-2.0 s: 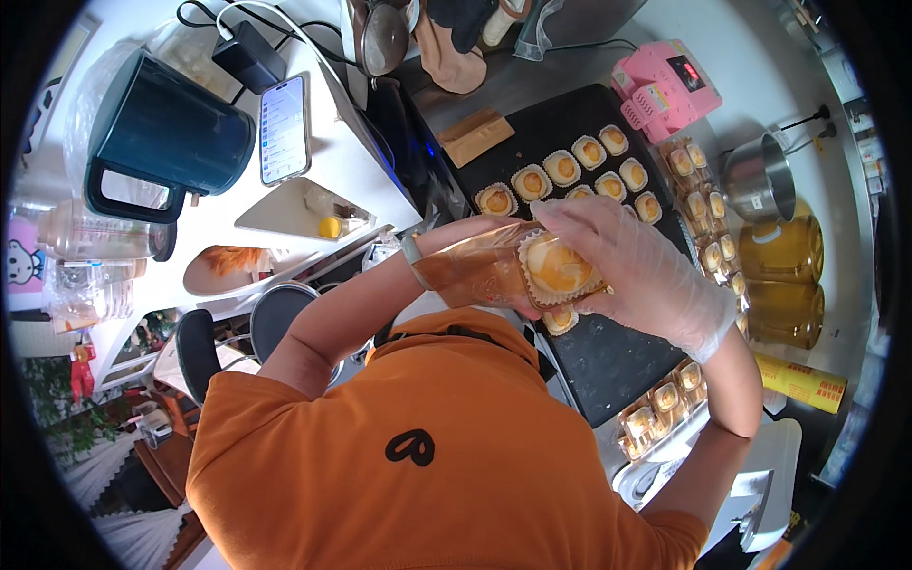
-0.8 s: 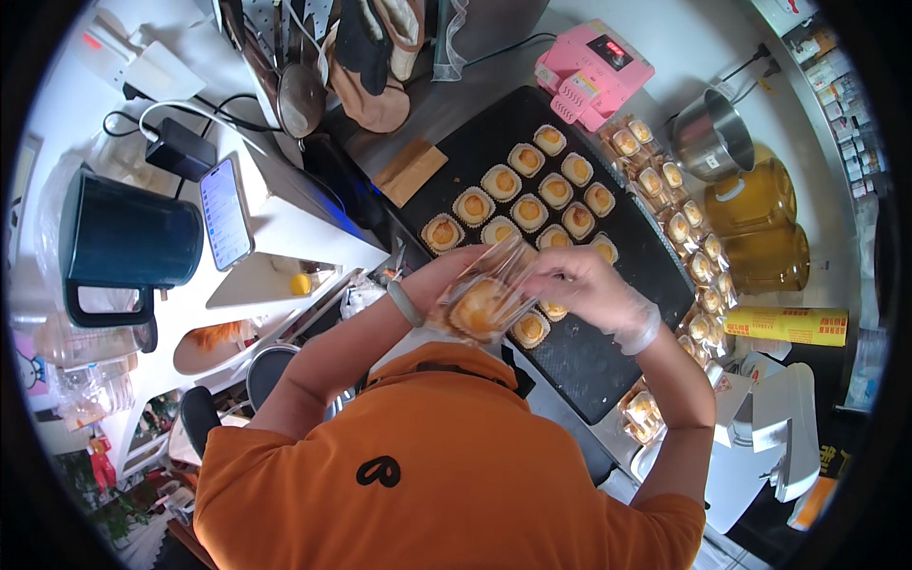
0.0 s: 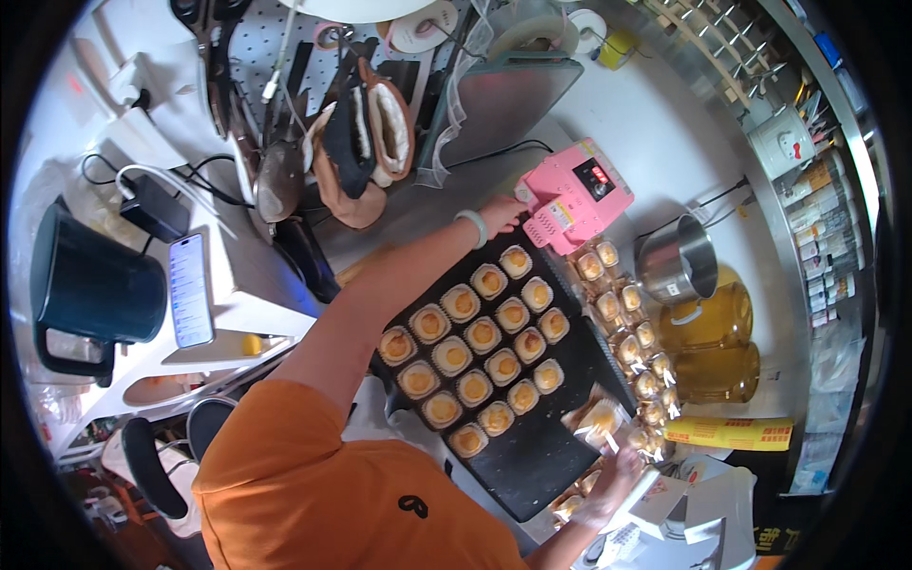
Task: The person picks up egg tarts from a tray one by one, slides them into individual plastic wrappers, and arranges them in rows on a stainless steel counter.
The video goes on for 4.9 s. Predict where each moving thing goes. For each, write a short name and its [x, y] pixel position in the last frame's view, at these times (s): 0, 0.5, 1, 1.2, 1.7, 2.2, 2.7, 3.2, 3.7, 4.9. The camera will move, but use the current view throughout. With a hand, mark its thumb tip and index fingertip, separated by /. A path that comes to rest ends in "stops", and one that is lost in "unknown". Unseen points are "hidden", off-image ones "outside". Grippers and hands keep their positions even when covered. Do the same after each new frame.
egg tart in paper cup: [601, 420] [585, 479] [581, 492] [586, 495] [613, 280] [581, 229] stops
clear and brown plastic wrapper: [601, 423] [583, 480] [579, 493] [584, 496] [612, 281] [581, 230] stops
pink heat sealer: [576, 195] [579, 199] [572, 177] [572, 170] stops
clear and brown plastic wrapper: [362, 266] [362, 266] [362, 266] [362, 266] [362, 266] [362, 266] [378, 272] [411, 284] [424, 384] [375, 405]
left hand: [527, 206]/[524, 206] [526, 189]/[531, 192] [523, 165]/[530, 161] [525, 158]/[530, 155] [508, 150]/[501, 150] [366, 277]/[367, 273] [393, 266]/[391, 257] [424, 266]/[416, 264] [426, 387]/[419, 380] [382, 399]/[373, 393]
right hand: [627, 452]/[624, 446] [595, 511]/[599, 504] [588, 523]/[588, 520] [592, 525]/[593, 521] [635, 303]/[631, 300] [593, 224]/[592, 222] [569, 330]/[575, 312] [545, 390]/[552, 370] [445, 376]/[433, 362] [537, 355]/[570, 346]

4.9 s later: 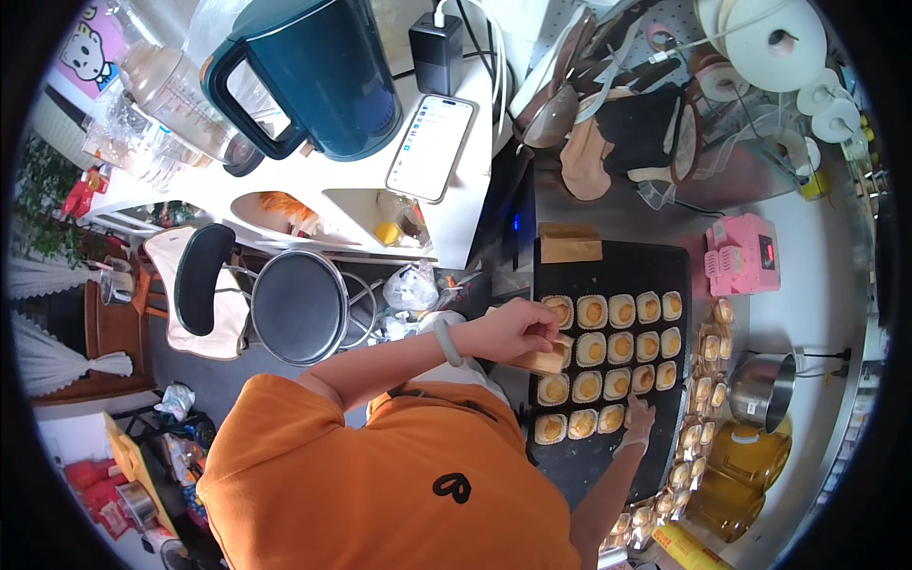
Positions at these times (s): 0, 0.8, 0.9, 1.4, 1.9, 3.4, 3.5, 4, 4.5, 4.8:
egg tart in paper cup: [633, 415] [633, 421] [638, 423] [671, 378] [638, 377] [622, 416] [619, 413] [560, 393] [651, 366] [712, 345]
clear and brown plastic wrapper: [533, 352] [578, 357] [589, 361] [601, 378] [581, 353] [571, 391] [570, 389] [572, 384] [652, 365] [711, 346]
left hand: [549, 350]/[545, 340] [592, 339]/[585, 336] [605, 340]/[598, 338] [618, 356]/[612, 354] [610, 337]/[605, 341] [616, 408]/[628, 409] [605, 414]/[626, 406] [605, 359]/[618, 378] [602, 331]/[608, 342] [534, 289]/[544, 303]
right hand: [629, 395]/[652, 405] [627, 415]/[658, 422] [629, 419]/[663, 429] [647, 394]/[700, 352] [626, 396]/[648, 342] [611, 440]/[636, 373] [610, 444]/[638, 376] [578, 419]/[593, 408] [678, 378]/[677, 370] [725, 355]/[726, 353]

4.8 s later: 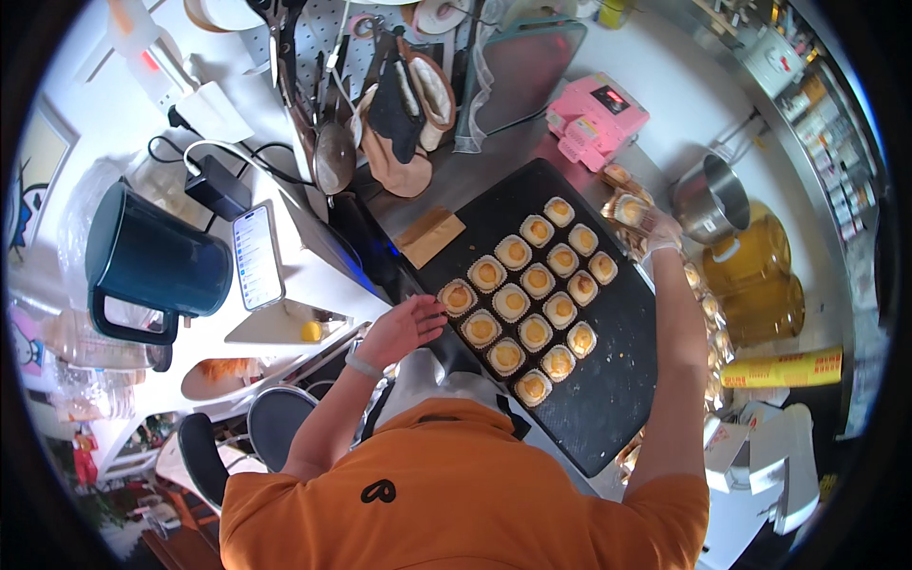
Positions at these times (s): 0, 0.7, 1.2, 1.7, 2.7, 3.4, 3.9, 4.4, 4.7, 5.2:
egg tart in paper cup: [628, 211] [622, 199] [605, 194] stops
clear and brown plastic wrapper: [628, 212] [624, 201] [609, 198] stops
clear and brown plastic wrapper: [429, 235] [429, 235] [441, 234] [447, 226] [461, 328] [476, 338] [456, 331] [454, 332] [455, 336] [474, 339]
left hand: [414, 298]/[432, 302] [421, 287]/[425, 285] [447, 225]/[447, 218] [453, 217]/[453, 213] [470, 336]/[469, 332] [486, 319]/[480, 318] [458, 313]/[450, 314] [458, 313]/[451, 314] [460, 317]/[453, 318] [478, 318]/[470, 319]
right hand: [647, 208]/[647, 206] [623, 195]/[623, 196] [591, 335]/[593, 321] [586, 358]/[591, 345] [495, 330]/[497, 301] [496, 378]/[472, 352] [588, 346]/[602, 313] [589, 358]/[603, 316] [587, 351]/[607, 310] [596, 353]/[620, 313]

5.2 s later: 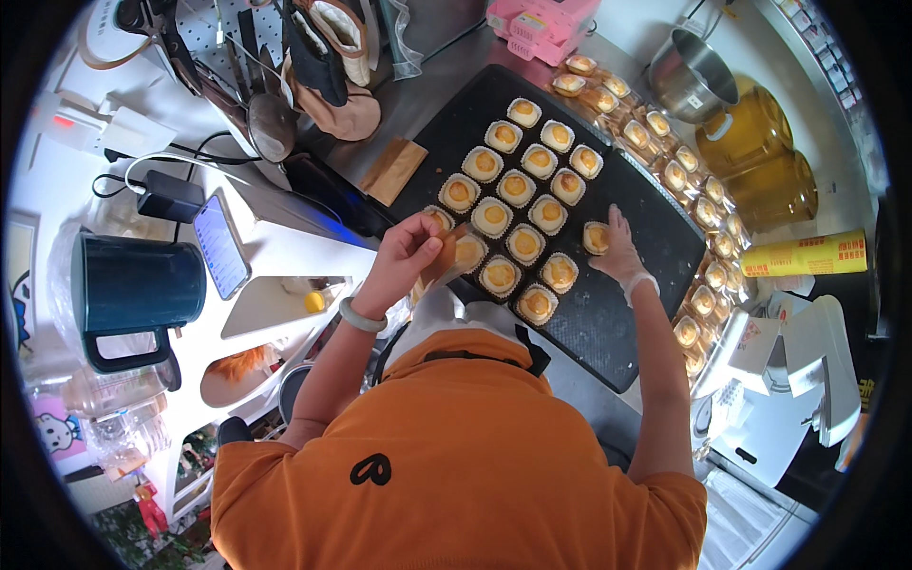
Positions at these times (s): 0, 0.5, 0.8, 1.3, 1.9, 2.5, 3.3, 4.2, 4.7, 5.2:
egg tart in paper cup: [597, 238] [599, 216] [520, 190] [500, 206] [504, 229] [508, 254] [506, 264] [468, 275] [489, 213] [517, 221]
clear and brown plastic wrapper: [439, 262] [433, 260] [448, 253] [436, 245] [441, 258] [442, 288] [442, 296] [449, 277] [488, 208] [531, 219]
left hand: [443, 239]/[435, 241] [441, 232]/[436, 236] [457, 219]/[452, 225] [445, 213]/[442, 219] [455, 218]/[468, 218] [471, 232]/[504, 248] [464, 223]/[509, 239] [448, 183]/[493, 204] [433, 198]/[475, 193] [456, 198]/[491, 200]
right hand: [598, 253]/[614, 205] [592, 236]/[614, 195] [525, 221]/[514, 152] [516, 223]/[474, 175] [519, 252]/[469, 198] [524, 275]/[462, 219] [533, 295]/[451, 216] [479, 238]/[490, 239] [519, 191]/[527, 203] [570, 208]/[562, 213]

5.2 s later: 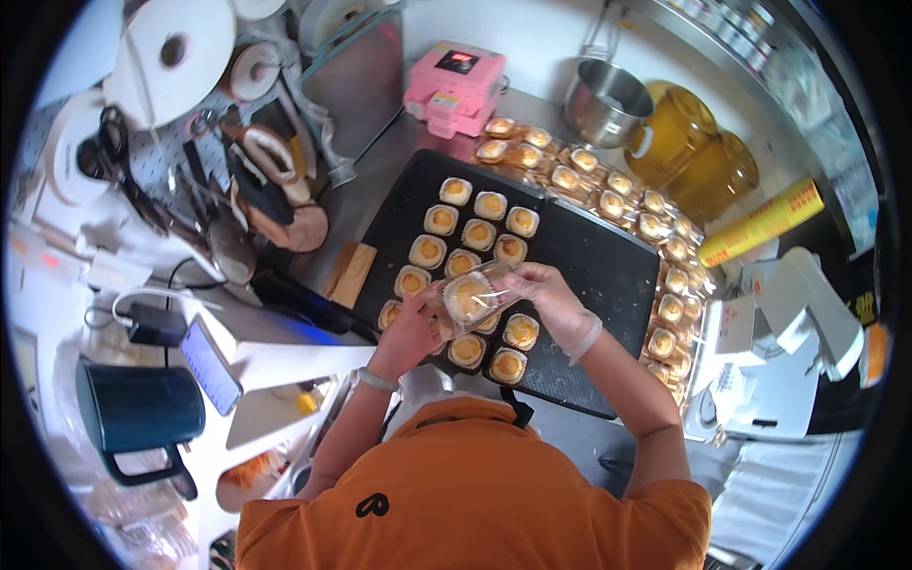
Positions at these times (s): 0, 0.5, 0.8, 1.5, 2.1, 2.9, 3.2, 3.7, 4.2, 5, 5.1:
egg tart in paper cup: [469, 298] [635, 296] [695, 334] [720, 304] [737, 281] [728, 403] [721, 402] [719, 335] [736, 290] [715, 293] [719, 293]
clear and brown plastic wrapper: [477, 296] [638, 299] [697, 336] [721, 305] [737, 281] [731, 404] [722, 401] [722, 335] [737, 289] [715, 293] [719, 293]
left hand: [407, 294]/[440, 287] [374, 286]/[405, 282] [393, 270]/[423, 269] [423, 294]/[446, 293] [414, 320]/[434, 318] [455, 277]/[476, 279] [444, 280]/[465, 281] [415, 296]/[437, 294] [411, 306]/[430, 304] [397, 319]/[417, 311] [389, 307]/[405, 301]
right hand: [509, 278]/[504, 284] [662, 313]/[661, 313] [712, 338]/[710, 342] [739, 270]/[737, 273] [749, 267]/[750, 267] [744, 404]/[745, 410] [737, 398]/[740, 403] [738, 332]/[740, 331] [747, 281]/[748, 282] [723, 282]/[728, 289] [731, 286]/[736, 293]

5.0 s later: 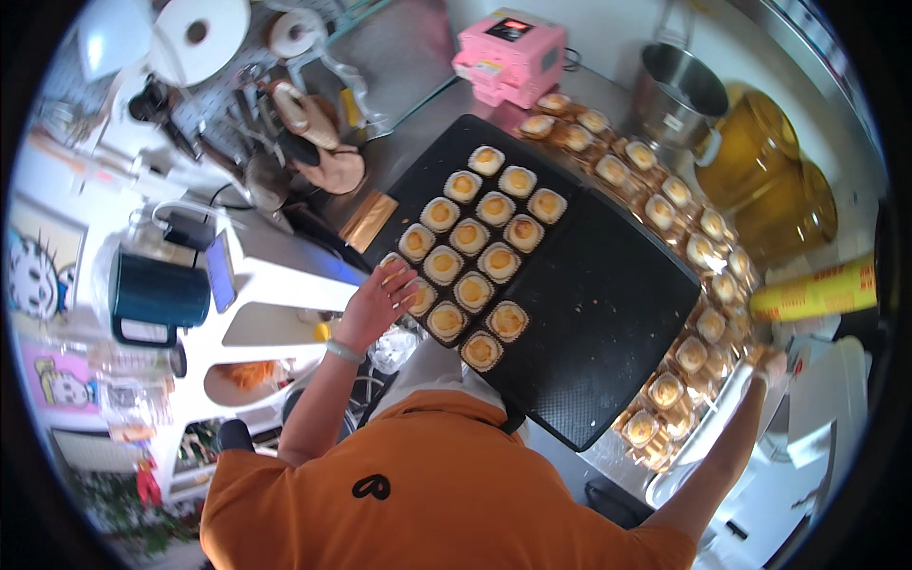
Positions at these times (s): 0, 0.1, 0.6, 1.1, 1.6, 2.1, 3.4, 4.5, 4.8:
clear and brown plastic wrapper: [368, 221] [368, 221] [392, 207] [403, 210] [380, 207] [328, 274] [326, 309] [333, 277] [339, 269]
egg tart in paper cup: [507, 321] [507, 321] [507, 321] [507, 321] [510, 318] [519, 313] [387, 184] stops
egg tart in paper cup: [482, 351] [482, 351] [482, 351] [482, 351] [482, 351] [482, 351] [482, 351] [509, 352] [512, 279]
left hand: [378, 267]/[402, 265] [376, 255]/[396, 253] [383, 214]/[383, 209] [397, 202]/[398, 200] [372, 191]/[369, 191] [319, 261]/[316, 264] [321, 301]/[317, 301] [329, 264]/[323, 267] [333, 260]/[329, 260]
right hand: [769, 346]/[772, 357] [775, 355]/[778, 366] [776, 312]/[748, 270] [656, 325]/[654, 308] [520, 323]/[550, 294] [516, 313]/[557, 293] [414, 190]/[424, 148] [510, 371]/[529, 329] [513, 300]/[532, 253]

